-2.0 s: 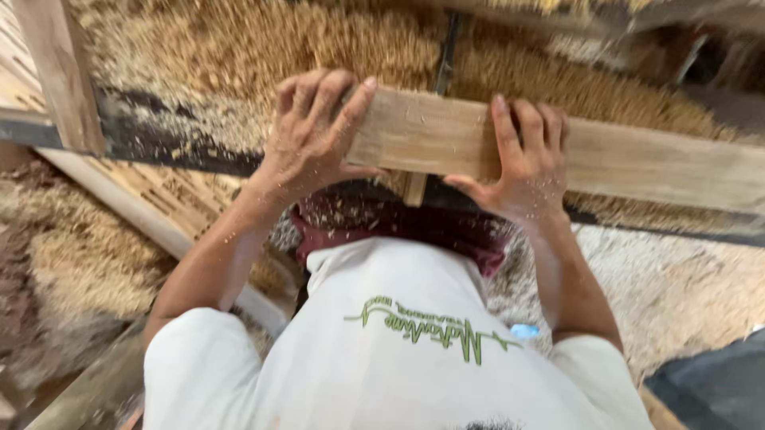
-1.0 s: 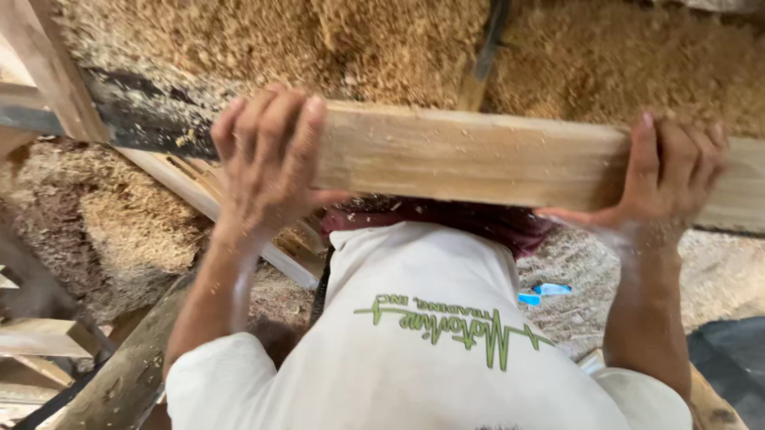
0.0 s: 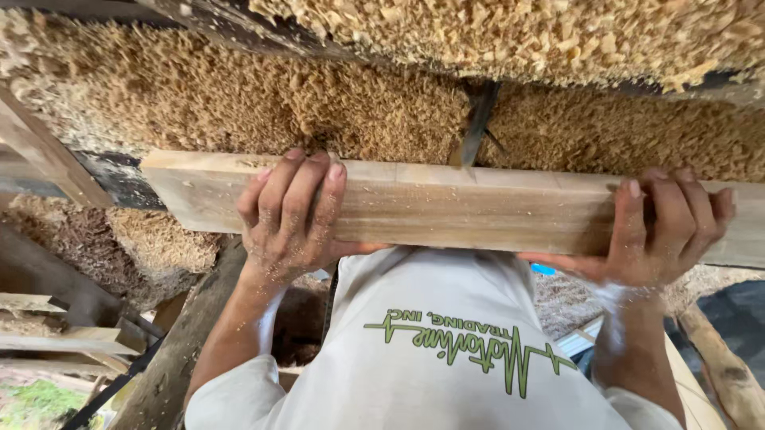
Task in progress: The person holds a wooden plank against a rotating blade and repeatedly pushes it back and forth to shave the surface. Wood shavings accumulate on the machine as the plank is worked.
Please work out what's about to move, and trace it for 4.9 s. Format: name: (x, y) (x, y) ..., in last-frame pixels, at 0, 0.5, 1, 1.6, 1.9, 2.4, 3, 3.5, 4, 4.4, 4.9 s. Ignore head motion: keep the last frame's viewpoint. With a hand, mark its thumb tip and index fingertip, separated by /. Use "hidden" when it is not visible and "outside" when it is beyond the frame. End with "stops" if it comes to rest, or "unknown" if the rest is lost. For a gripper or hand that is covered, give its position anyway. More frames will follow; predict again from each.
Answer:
long pale wooden plank: (490, 211) (478, 208) (487, 204) (512, 206) (502, 222) (478, 219) (485, 215) (491, 208) (496, 218) (494, 217) (498, 208)
left hand: (390, 243)/(335, 165) (383, 242)/(335, 163) (378, 230)/(327, 152) (377, 235)/(322, 150) (409, 265)/(347, 178) (386, 252)/(333, 180) (380, 241)/(335, 170) (374, 233)/(331, 162) (412, 233)/(354, 139) (386, 249)/(339, 177) (388, 235)/(345, 163)
right hand: (527, 242)/(624, 177) (525, 245)/(627, 182) (523, 236)/(627, 175) (562, 239)/(665, 173) (518, 262)/(628, 198) (532, 247)/(625, 190) (529, 249)/(629, 186) (531, 243)/(635, 180) (547, 244)/(638, 181) (537, 244)/(638, 182) (537, 244)/(644, 175)

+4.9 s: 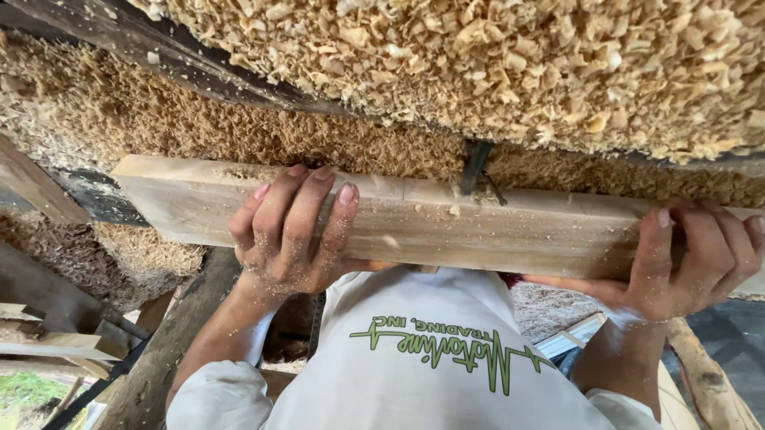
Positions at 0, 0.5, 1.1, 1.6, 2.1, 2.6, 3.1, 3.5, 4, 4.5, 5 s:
long pale wooden plank: (502, 234) (510, 233) (498, 246) (506, 230) (521, 235) (507, 238) (516, 236) (521, 235) (516, 249) (516, 244) (520, 237)
left hand: (389, 257)/(347, 186) (395, 253)/(353, 161) (388, 266)/(350, 201) (396, 260)/(356, 187) (390, 237)/(355, 159) (402, 273)/(359, 204) (400, 265)/(364, 194) (403, 260)/(366, 187) (447, 279)/(391, 182) (408, 270)/(377, 203) (410, 268)/(380, 199)
right hand: (538, 266)/(650, 207) (561, 248)/(673, 194) (542, 271)/(648, 216) (559, 276)/(662, 208) (569, 260)/(684, 187) (560, 279)/(660, 217) (563, 273)/(670, 210) (574, 275)/(682, 210) (566, 265)/(679, 208) (578, 279)/(682, 219) (581, 282)/(689, 212)

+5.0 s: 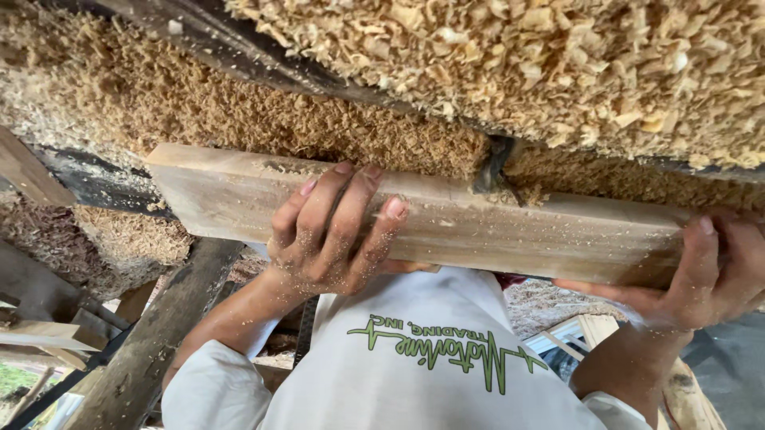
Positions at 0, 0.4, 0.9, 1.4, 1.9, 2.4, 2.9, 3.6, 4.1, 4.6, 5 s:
long pale wooden plank: (532, 236) (555, 224) (534, 264) (524, 237) (535, 248) (538, 240) (540, 241) (549, 226) (536, 240) (544, 246) (545, 244)
left hand: (418, 264)/(392, 192) (405, 253)/(387, 181) (425, 285)/(402, 214) (401, 257)/(355, 179) (404, 276)/(343, 196) (407, 272)/(361, 193) (408, 268)/(367, 188) (406, 254)/(369, 176) (423, 277)/(382, 203) (414, 278)/(371, 207) (421, 276)/(372, 200)
right hand: (588, 282)/(702, 217) (603, 258)/(725, 198) (575, 292)/(680, 246) (593, 296)/(690, 218) (546, 279)/(669, 224) (565, 275)/(682, 221) (560, 275)/(686, 221) (589, 269)/(704, 190) (585, 285)/(677, 229) (585, 296)/(701, 228) (577, 292)/(696, 225)

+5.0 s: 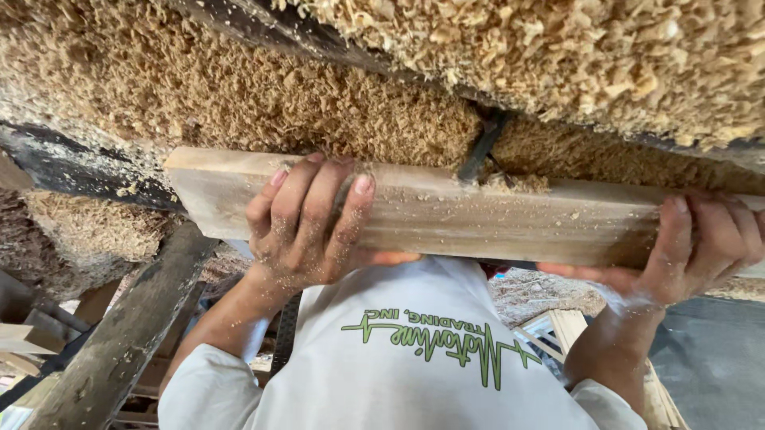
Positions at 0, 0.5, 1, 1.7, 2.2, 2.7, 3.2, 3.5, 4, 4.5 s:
long pale wooden plank: (532, 223) (537, 225) (560, 231) (543, 232) (542, 223) (537, 235) (546, 214) (533, 244) (534, 231) (536, 235)
left hand: (409, 259)/(362, 179) (408, 250)/(360, 164) (404, 253)/(368, 145) (417, 249)/(377, 148) (387, 241)/(364, 163) (413, 241)/(376, 143) (395, 238)/(366, 151) (424, 248)/(385, 142) (382, 254)/(354, 174) (371, 215)/(346, 144)
right hand: (559, 273)/(668, 204) (555, 264)/(665, 199) (529, 245)/(673, 184) (498, 243)/(608, 176) (517, 248)/(603, 189) (504, 225)/(602, 157) (511, 251)/(608, 180) (496, 250)/(601, 178) (487, 270)/(588, 204) (492, 250)/(609, 169)

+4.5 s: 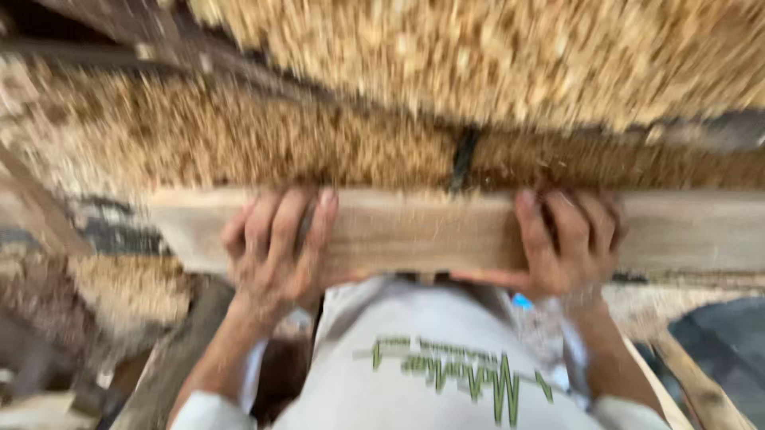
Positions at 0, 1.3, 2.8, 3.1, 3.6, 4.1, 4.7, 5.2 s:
long pale wooden plank: (484, 232) (500, 238) (492, 286) (484, 255) (472, 262) (400, 266) (338, 255) (330, 245)
left hand: (347, 233)/(319, 177) (375, 274)/(335, 208) (371, 296)/(331, 222) (359, 292)/(324, 221) (353, 282)/(310, 215) (378, 320)/(336, 252) (350, 294)/(297, 217) (343, 289)/(291, 211)
right hand: (459, 256)/(526, 168) (476, 273)/(543, 207) (448, 298)/(530, 223) (441, 294)/(515, 224) (452, 293)/(512, 214) (473, 307)/(545, 236) (471, 295)/(540, 223) (469, 300)/(536, 225)

